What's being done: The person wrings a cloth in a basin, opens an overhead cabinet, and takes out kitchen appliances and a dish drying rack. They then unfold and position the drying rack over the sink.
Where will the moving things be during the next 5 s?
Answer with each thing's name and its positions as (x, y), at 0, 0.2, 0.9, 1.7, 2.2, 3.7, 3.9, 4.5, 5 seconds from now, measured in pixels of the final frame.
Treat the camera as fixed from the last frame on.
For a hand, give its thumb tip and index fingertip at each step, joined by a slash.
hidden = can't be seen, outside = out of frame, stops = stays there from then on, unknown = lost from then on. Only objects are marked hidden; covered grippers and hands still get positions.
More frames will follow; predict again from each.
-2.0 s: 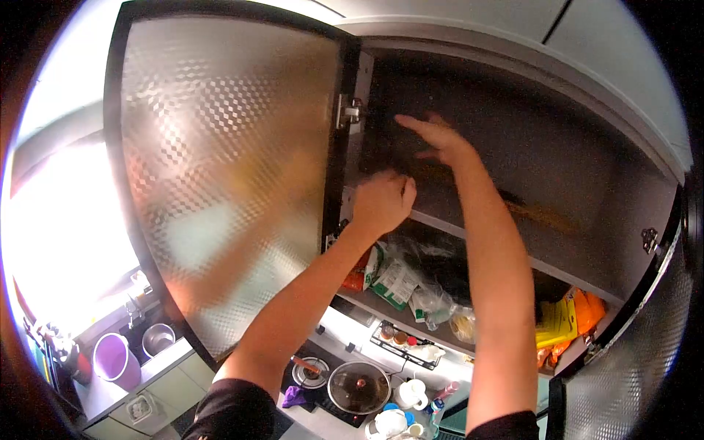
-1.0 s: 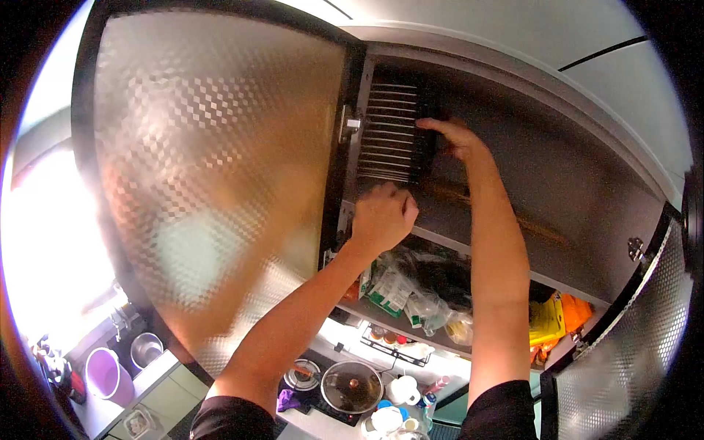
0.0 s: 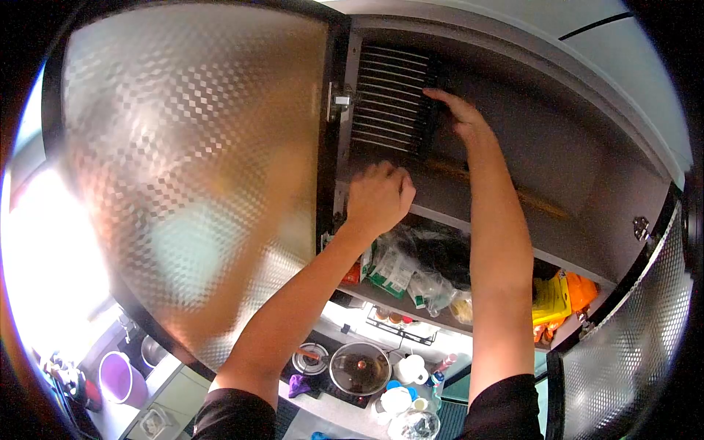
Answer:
expandable steel dish drying rack with dark ends: (396, 101) (387, 98) (410, 111) (475, 138) (488, 137) (529, 156) (540, 172) (527, 387) (450, 396)
thin black wire holder: hidden hidden hidden hidden hidden hidden hidden (485, 168) (468, 123)
left hand: (406, 180)/(399, 178) (405, 180)/(396, 178) (402, 183)/(394, 180) (400, 199)/(394, 194) (382, 206)/(376, 189) (421, 181)/(418, 176) (416, 176)/(411, 171) (435, 170)/(430, 167) (409, 133)/(408, 139)
right hand: (422, 91)/(427, 90) (411, 90)/(420, 89) (442, 110)/(445, 104) (510, 123)/(513, 125) (537, 127)/(538, 138) (587, 162)/(573, 154) (598, 180)/(584, 170) (576, 361)/(582, 317) (504, 411)/(521, 349)

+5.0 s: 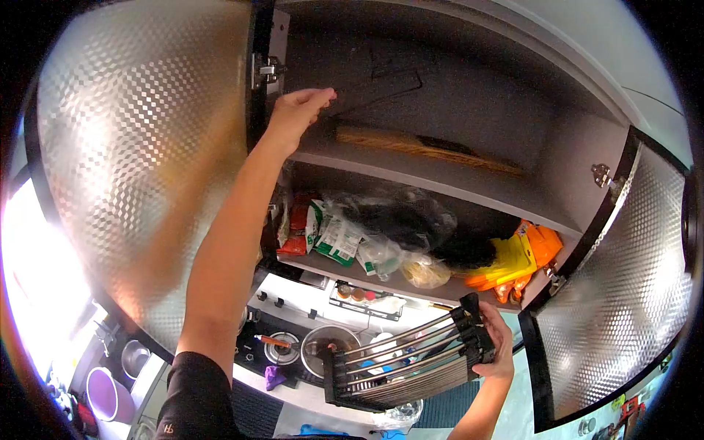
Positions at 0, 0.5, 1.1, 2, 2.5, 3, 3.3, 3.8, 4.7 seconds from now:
expandable steel dish drying rack with dark ends: (407, 359) (398, 362) (406, 363) (416, 352) (360, 362) (372, 371) (385, 384) (375, 397) (366, 405)
thin black wire holder: (391, 77) (374, 60) (362, 103) hidden hidden hidden hidden hidden hidden
left hand: (331, 92)/(333, 100) (316, 94)/(321, 98) (324, 110)/(318, 107) (309, 238)/(302, 207) (305, 371)/(304, 334) (305, 385)/(304, 338) (306, 401)/(302, 348) (288, 425)/(282, 365) (297, 397)/(290, 392)
right hand: (472, 371)/(480, 302) (465, 375)/(472, 306) (466, 380)/(477, 315) (475, 351)/(484, 320) (430, 353)/(435, 326) (451, 367)/(458, 331) (485, 379)/(489, 339) (521, 369)/(503, 345) (432, 401)/(435, 383)

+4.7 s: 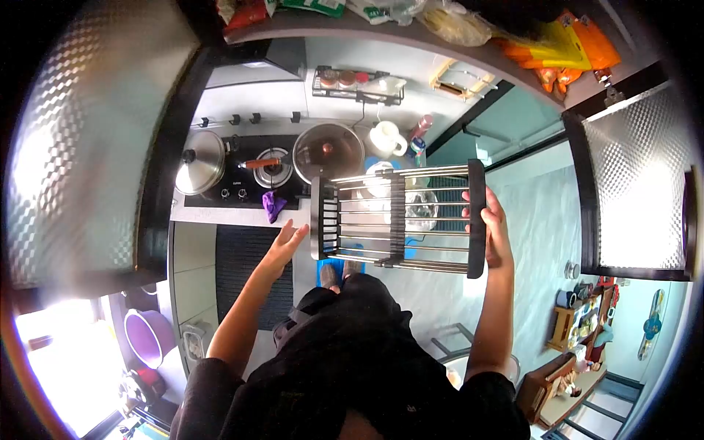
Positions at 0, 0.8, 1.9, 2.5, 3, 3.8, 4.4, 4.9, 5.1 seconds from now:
expandable steel dish drying rack with dark ends: (396, 219) (380, 232) (306, 339) (288, 343) (208, 320) (159, 293) (143, 296) stops
purple plastic basin: (148, 337) (148, 337) (148, 337) (148, 337) (148, 337) (148, 337) (149, 342) (151, 351) (147, 351)
left hand: (304, 229)/(293, 222) (311, 237)/(316, 236) (274, 360)/(278, 352) (245, 363)/(250, 356) (205, 332)/(205, 329) (150, 318)/(156, 317) (160, 347)/(162, 344) (161, 359)/(162, 355) (154, 355)/(159, 349)
right hand: (485, 210)/(480, 183) (452, 250)/(444, 244) (372, 329)/(366, 314) (336, 328)/(333, 323) (238, 324)/(239, 316) (160, 282)/(162, 279) (142, 283)/(147, 285) stops

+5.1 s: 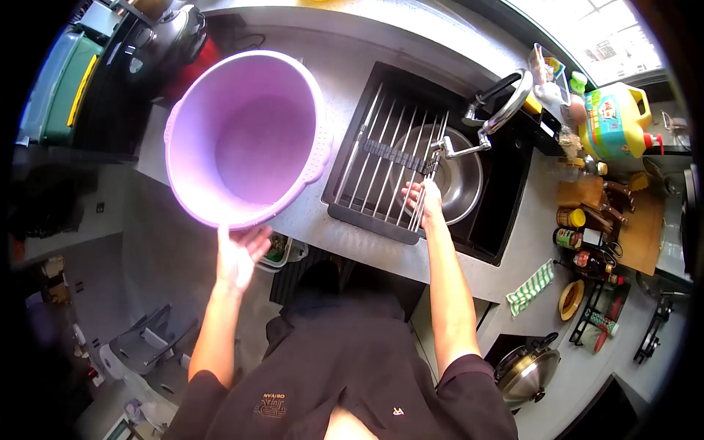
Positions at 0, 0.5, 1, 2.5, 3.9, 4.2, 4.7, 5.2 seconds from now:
expandable steel dish drying rack with dark ends: (391, 159) (396, 157) (394, 153) (417, 262) (427, 256) (415, 248) (401, 225) (375, 198)
stainless steel bowl: (437, 174) (437, 174) (437, 174) (437, 174) (437, 174) (437, 174) (437, 174) (451, 185)
left hand: (231, 221)/(253, 220) (364, 223)/(376, 207) (368, 214)/(372, 213) (339, 269)/(340, 244) (384, 262)/(379, 223) (376, 258)/(375, 232) (345, 257)/(344, 239) (336, 243)/(328, 230)
right hand: (426, 177)/(418, 183) (421, 179)/(419, 177) (421, 174)/(417, 176) (524, 253)/(506, 230) (491, 257)/(478, 239) (459, 256)/(463, 228) (492, 211)/(484, 193) (477, 218)/(482, 217)

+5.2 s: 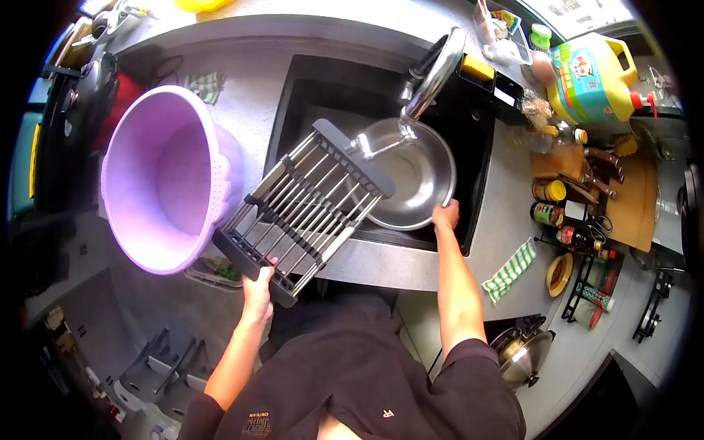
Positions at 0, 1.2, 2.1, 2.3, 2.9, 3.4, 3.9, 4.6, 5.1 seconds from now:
expandable steel dish drying rack with dark ends: (306, 211) (338, 148) (321, 161) (321, 157) (319, 152) (316, 154) (318, 152) (323, 151) (324, 154)
left hand: (270, 268)/(263, 254) (313, 224)/(308, 221) (320, 230)/(310, 205) (321, 232)/(308, 213) (321, 235)/(309, 214) (322, 227)/(309, 212) (315, 222)/(303, 210) (314, 205)/(311, 192) (295, 223)/(297, 204)
right hand: (438, 205)/(445, 202) (376, 131)/(376, 126) (358, 149)/(362, 140) (360, 139)/(379, 129) (341, 79)/(323, 88) (338, 84)/(322, 92) (354, 144)/(373, 128) (357, 148)/(374, 128) (359, 154)/(372, 136)

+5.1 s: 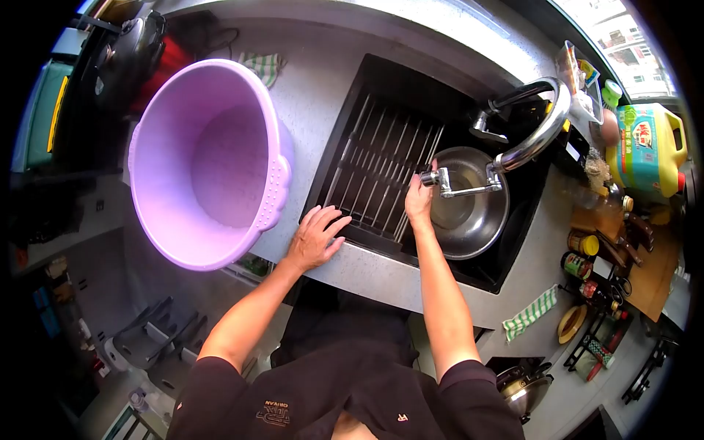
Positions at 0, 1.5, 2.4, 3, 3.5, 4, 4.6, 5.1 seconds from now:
expandable steel dish drying rack with dark ends: (382, 167) (382, 170) (425, 190) (428, 202) (418, 232) (447, 276) (393, 258) (384, 186)
left hand: (343, 237)/(349, 218) (307, 231)/(306, 226) (350, 178)/(333, 169) (376, 211)/(382, 200) (371, 252)/(373, 236) (374, 264)/(361, 228) (334, 293)/(333, 278) (365, 249)/(369, 253)
right hand: (419, 175)/(435, 159) (414, 186)/(421, 174) (457, 210)/(460, 191) (463, 216)/(457, 195) (463, 234)/(463, 206) (489, 276)/(482, 241) (487, 274)/(516, 261) (427, 203)/(429, 191)

